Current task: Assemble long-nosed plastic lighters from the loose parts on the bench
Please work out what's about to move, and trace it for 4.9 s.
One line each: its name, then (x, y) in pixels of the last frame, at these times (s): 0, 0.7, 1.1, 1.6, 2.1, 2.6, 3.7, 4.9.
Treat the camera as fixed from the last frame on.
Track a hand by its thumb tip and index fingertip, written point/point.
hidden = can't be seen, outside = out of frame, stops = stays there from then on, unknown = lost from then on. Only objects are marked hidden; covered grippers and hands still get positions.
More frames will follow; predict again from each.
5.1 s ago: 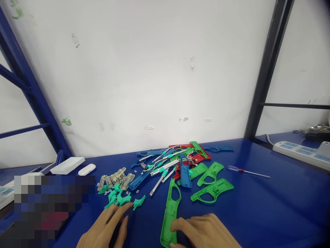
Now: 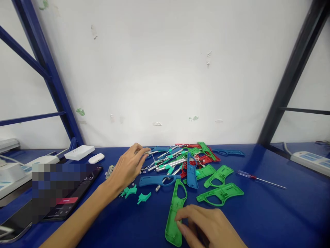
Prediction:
metal lighter nozzle with teal collar and wires: (152, 161) (163, 170) (169, 173) (171, 173) (171, 170) (173, 164) (172, 165) (173, 167)
clear lighter fuel tank: hidden (138, 177) (143, 182) (146, 184) (145, 184) (147, 193) (152, 183) (152, 185)
left hand: (146, 155)/(150, 150) (149, 175)/(149, 172) (154, 178)/(155, 179) (153, 178)/(152, 187) (152, 176)/(150, 187) (152, 172)/(151, 181) (154, 180)/(151, 194) (154, 178)/(150, 195)
right hand: (180, 217)/(173, 218) (155, 175)/(153, 183) (156, 180)/(159, 189) (154, 182)/(158, 192) (158, 179)/(160, 191) (162, 175)/(162, 180) (154, 189)/(155, 190) (158, 189)/(154, 195)

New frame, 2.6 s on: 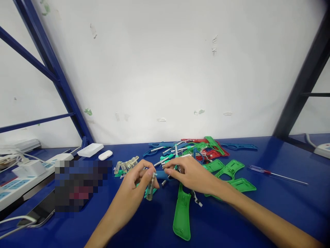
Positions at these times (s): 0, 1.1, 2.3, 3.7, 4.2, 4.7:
clear lighter fuel tank: (151, 187) (157, 177) (156, 179) (155, 178) (133, 161) hidden
left hand: (155, 166)/(155, 175) (158, 174)/(156, 188) (158, 172)/(155, 189) (156, 171)/(151, 192) (134, 163)/(124, 177) (128, 171)/(124, 169)
right hand: (166, 169)/(167, 174) (158, 182)/(159, 184) (162, 183)/(159, 189) (159, 182)/(158, 193) (165, 166)/(163, 171) (151, 169)/(153, 167)

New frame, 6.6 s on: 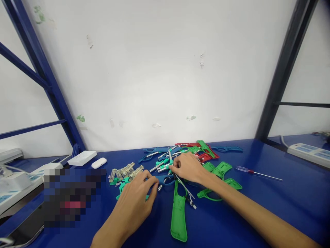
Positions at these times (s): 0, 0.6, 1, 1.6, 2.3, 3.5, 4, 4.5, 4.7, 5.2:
metal lighter nozzle with teal collar and wires: (172, 166) (170, 161) (167, 178) (163, 173) (163, 172) (156, 173) (157, 175) (155, 175) stops
left hand: (155, 182)/(159, 187) (153, 174)/(158, 166) (162, 180)/(167, 171) (158, 175)/(162, 170) (156, 173)/(162, 168) (149, 173)/(157, 170) (160, 179)/(160, 175) (157, 178)/(168, 168) (156, 180)/(170, 171) (154, 180)/(168, 171)
right hand: (170, 166)/(171, 161) (176, 157)/(180, 161) (175, 177)/(184, 181) (186, 170)/(182, 175) (187, 177)/(182, 167) (183, 172)/(179, 169) (177, 174)/(175, 171) (173, 175)/(173, 174) (173, 174)/(172, 173) (178, 167)/(177, 169)

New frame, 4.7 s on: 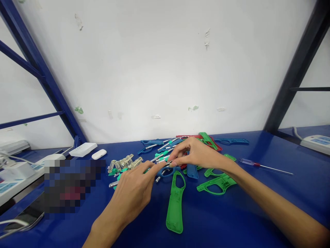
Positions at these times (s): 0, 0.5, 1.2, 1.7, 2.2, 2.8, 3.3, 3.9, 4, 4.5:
right hand: (168, 166)/(169, 165) (174, 159)/(174, 161) (173, 162)/(176, 163) (173, 161)/(171, 162) (170, 164)/(168, 164) (169, 167)/(168, 165) (170, 164)/(170, 163) (164, 169)/(163, 168) (163, 168)/(162, 168) (169, 149)/(161, 158)

